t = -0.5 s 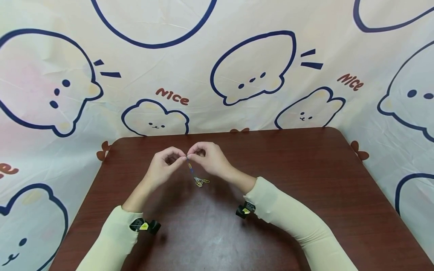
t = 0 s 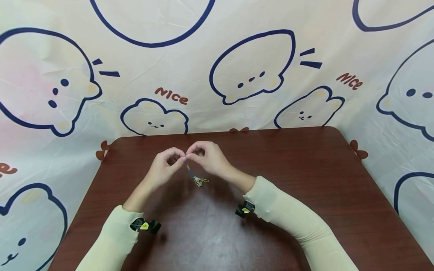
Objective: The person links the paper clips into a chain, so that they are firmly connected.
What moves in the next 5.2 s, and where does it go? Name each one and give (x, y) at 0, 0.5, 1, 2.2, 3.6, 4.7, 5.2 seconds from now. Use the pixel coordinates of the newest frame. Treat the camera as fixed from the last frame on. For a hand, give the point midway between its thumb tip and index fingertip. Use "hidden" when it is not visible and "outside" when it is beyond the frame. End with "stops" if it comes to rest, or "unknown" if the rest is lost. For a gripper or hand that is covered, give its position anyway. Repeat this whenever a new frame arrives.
colorful paper clip chain: (194, 177) (190, 175) (181, 178) (177, 182) (179, 183) (189, 175) (199, 174)
left hand: (181, 158) (172, 157) (156, 158) (153, 160) (154, 162) (159, 159) (172, 155)
right hand: (182, 155) (188, 156) (196, 163) (200, 182) (202, 180) (202, 165) (209, 157)

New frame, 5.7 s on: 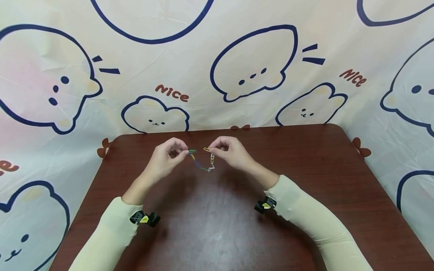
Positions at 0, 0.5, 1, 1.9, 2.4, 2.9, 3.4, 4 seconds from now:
colorful paper clip chain: (205, 169) (204, 166) (205, 167) (216, 170) (229, 183) (230, 180) (229, 174) (230, 171)
left hand: (183, 151) (187, 154) (189, 154) (198, 158) (213, 170) (219, 160) (218, 152) (219, 149)
right hand: (205, 151) (197, 153) (199, 152) (212, 157) (227, 168) (231, 157) (230, 151) (232, 148)

